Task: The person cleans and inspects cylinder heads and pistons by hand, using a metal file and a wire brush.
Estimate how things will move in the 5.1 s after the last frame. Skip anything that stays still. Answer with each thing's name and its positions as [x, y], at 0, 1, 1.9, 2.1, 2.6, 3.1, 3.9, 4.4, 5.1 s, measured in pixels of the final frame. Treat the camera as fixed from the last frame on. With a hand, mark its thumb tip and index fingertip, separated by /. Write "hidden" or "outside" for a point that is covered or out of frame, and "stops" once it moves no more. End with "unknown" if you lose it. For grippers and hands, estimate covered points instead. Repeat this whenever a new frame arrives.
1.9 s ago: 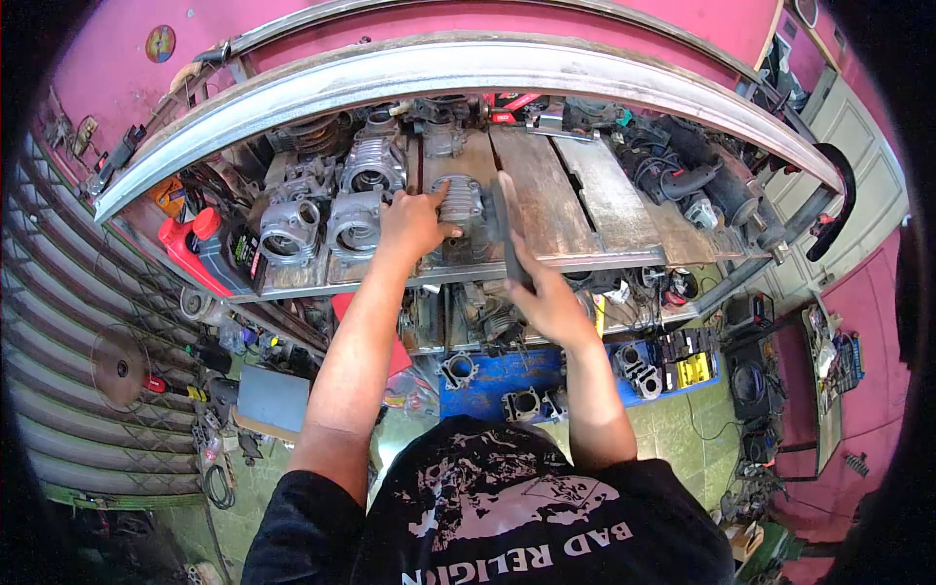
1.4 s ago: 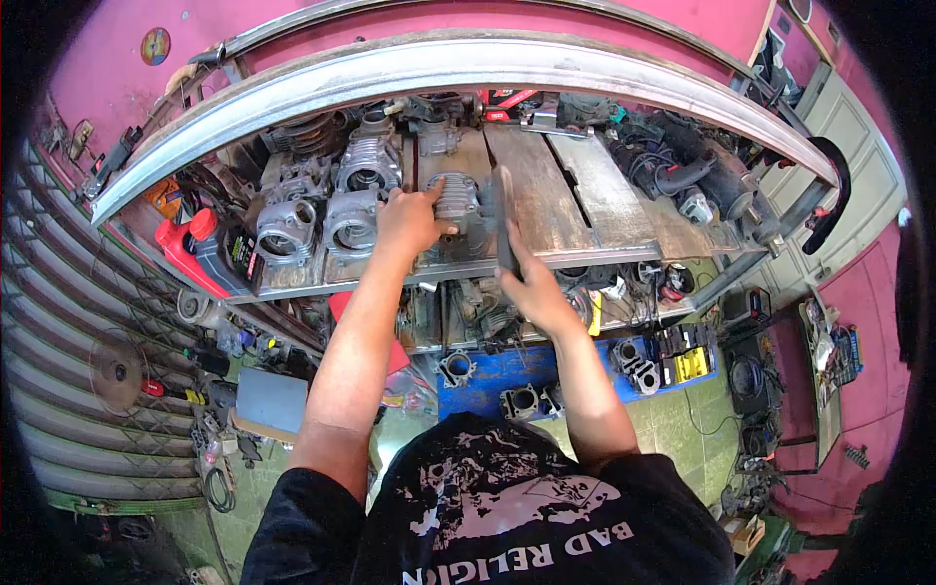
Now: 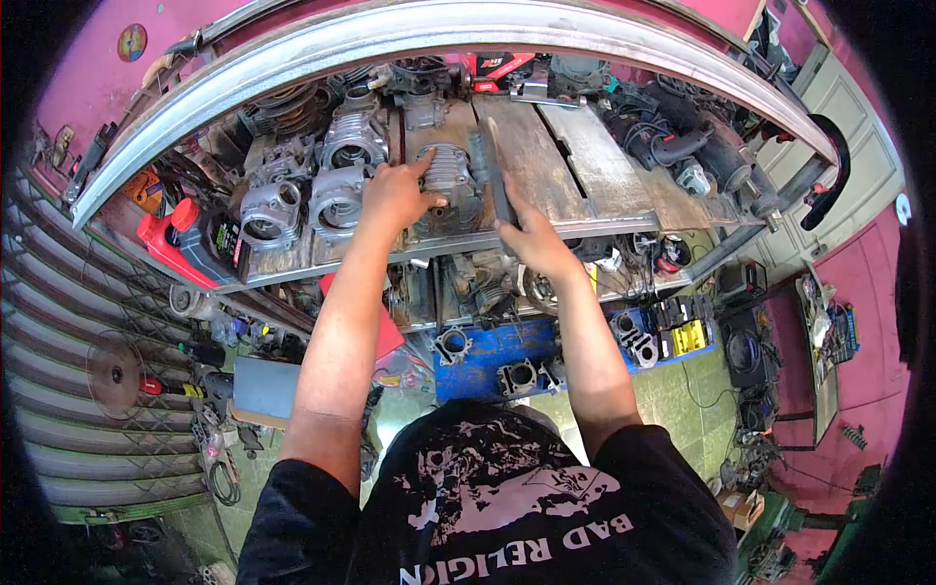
wire brush with dark handle: [496, 177] [485, 224] [487, 234] [485, 194] [494, 205] [494, 191] [467, 261] [468, 242] [468, 229]
left hand: [439, 205]/[433, 151] [447, 210]/[426, 165] [434, 204]/[431, 162] [434, 204]/[431, 161] [442, 198]/[433, 163] [443, 200]/[434, 162] [446, 173]/[443, 149] [453, 163]/[416, 159] [456, 158]/[414, 156]
right hand: [496, 227]/[507, 174] [466, 267]/[494, 221] [464, 285]/[492, 233] [472, 234]/[497, 190] [494, 231]/[503, 195] [486, 243]/[509, 196] [435, 312]/[478, 260] [427, 293]/[476, 243] [424, 285]/[471, 235]

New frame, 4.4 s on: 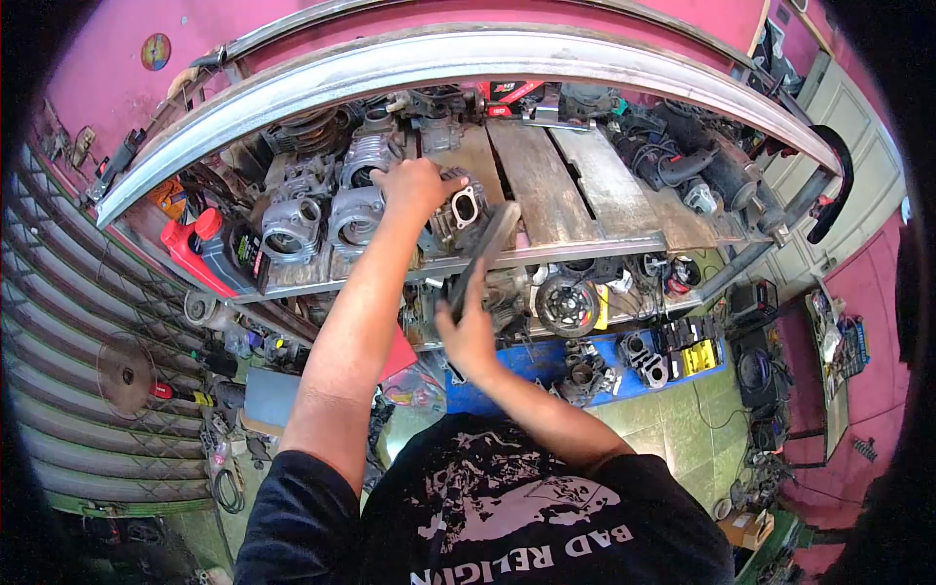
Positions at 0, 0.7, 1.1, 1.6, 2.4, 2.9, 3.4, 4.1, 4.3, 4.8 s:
finned aluminum cylinder head: [452, 209] [457, 206] [460, 205] [456, 207] [457, 204] [455, 208] [485, 206] [479, 206] stops
wire brush with dark handle: [480, 260] [479, 249] [469, 265] [464, 263] [563, 201] stops
left hand: [467, 185]/[432, 181] [469, 180]/[430, 178] [469, 182]/[431, 175] [469, 182]/[424, 171] [468, 254]/[434, 228] [452, 260]/[437, 237] [486, 247]/[478, 215] [461, 169]/[443, 146] [449, 221]/[421, 197] [475, 254]/[424, 177]
right hand: [440, 309]/[488, 262] [437, 302]/[483, 254] [433, 331]/[468, 279] [420, 317]/[475, 268] [547, 238]/[545, 212] [482, 258]/[471, 183] [508, 249]/[522, 171] [488, 212]/[502, 190] [494, 198]/[505, 201] [489, 206]/[506, 198]

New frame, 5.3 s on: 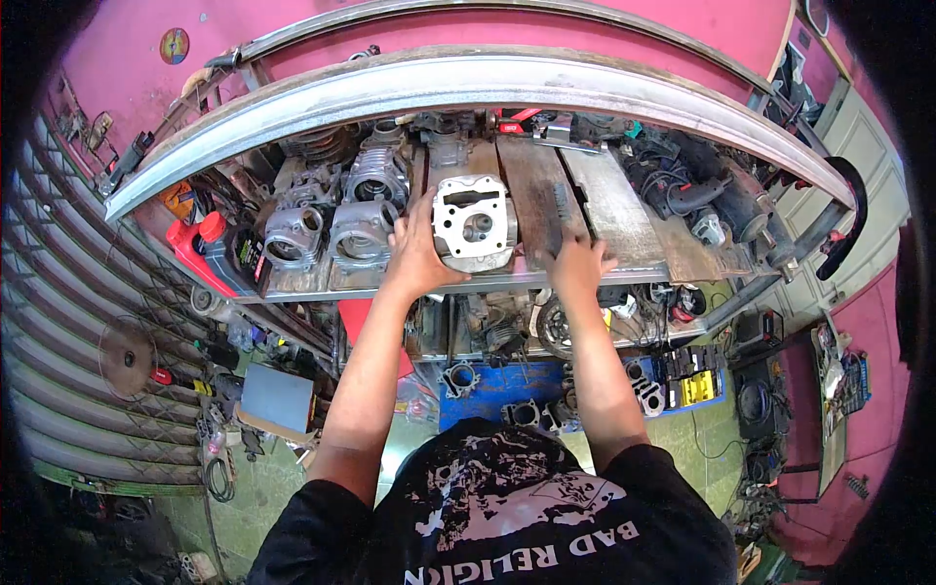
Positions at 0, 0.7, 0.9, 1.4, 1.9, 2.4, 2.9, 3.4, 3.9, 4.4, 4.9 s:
wire brush with dark handle: [567, 224] [562, 226] [502, 219] [499, 225] [486, 245] [480, 263] [473, 257] [514, 215] [501, 237] [487, 242] [487, 254]
left hand: [462, 277]/[430, 189] [473, 274]/[430, 199] [476, 270]/[429, 199] [475, 270]/[429, 201] [473, 270]/[429, 201] [477, 270]/[431, 201] [482, 270]/[432, 202] [477, 269]/[431, 200] stops
right hand: [548, 248]/[571, 227] [560, 280]/[579, 242] [498, 278]/[514, 239] [500, 285]/[515, 247] [506, 298]/[514, 262] [497, 320]/[502, 285] [496, 311]/[501, 274] [502, 279]/[517, 241] [507, 293]/[522, 255] [498, 299]/[513, 261] [496, 310]/[506, 274]

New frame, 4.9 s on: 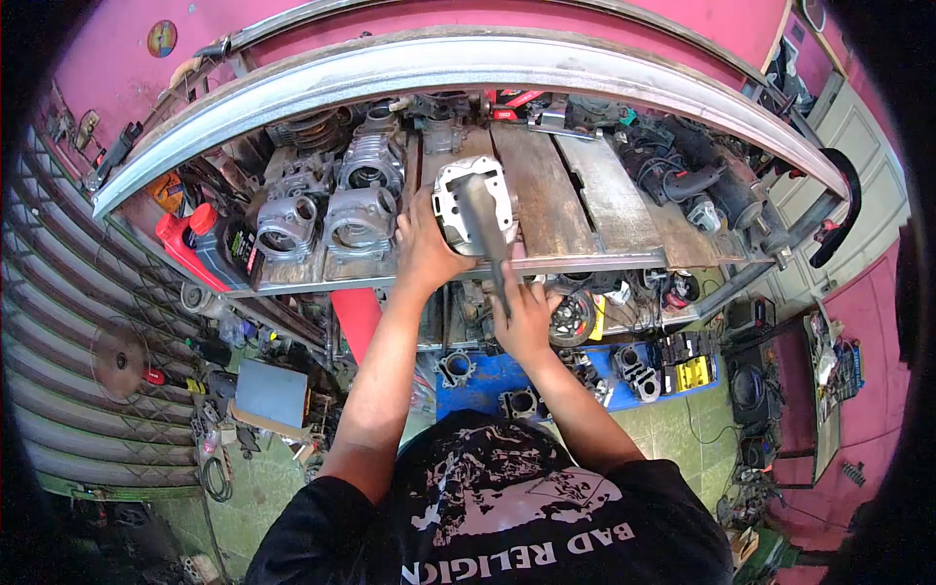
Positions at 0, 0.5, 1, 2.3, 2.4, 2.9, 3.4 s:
wire brush with dark handle: [488, 240] [511, 240] [580, 206] [560, 211] stops
left hand: [473, 257]/[427, 187] [473, 259]/[427, 186] [470, 266]/[427, 191] [449, 242]/[416, 194] [444, 236]/[422, 200] [440, 236]/[420, 197] [425, 246]/[414, 214]
right hand: [497, 296]/[508, 260] [503, 296]/[519, 262] [583, 242]/[585, 208] [486, 229]/[490, 184] [486, 233]/[491, 187] [488, 239]/[494, 195] [494, 238]/[481, 212]

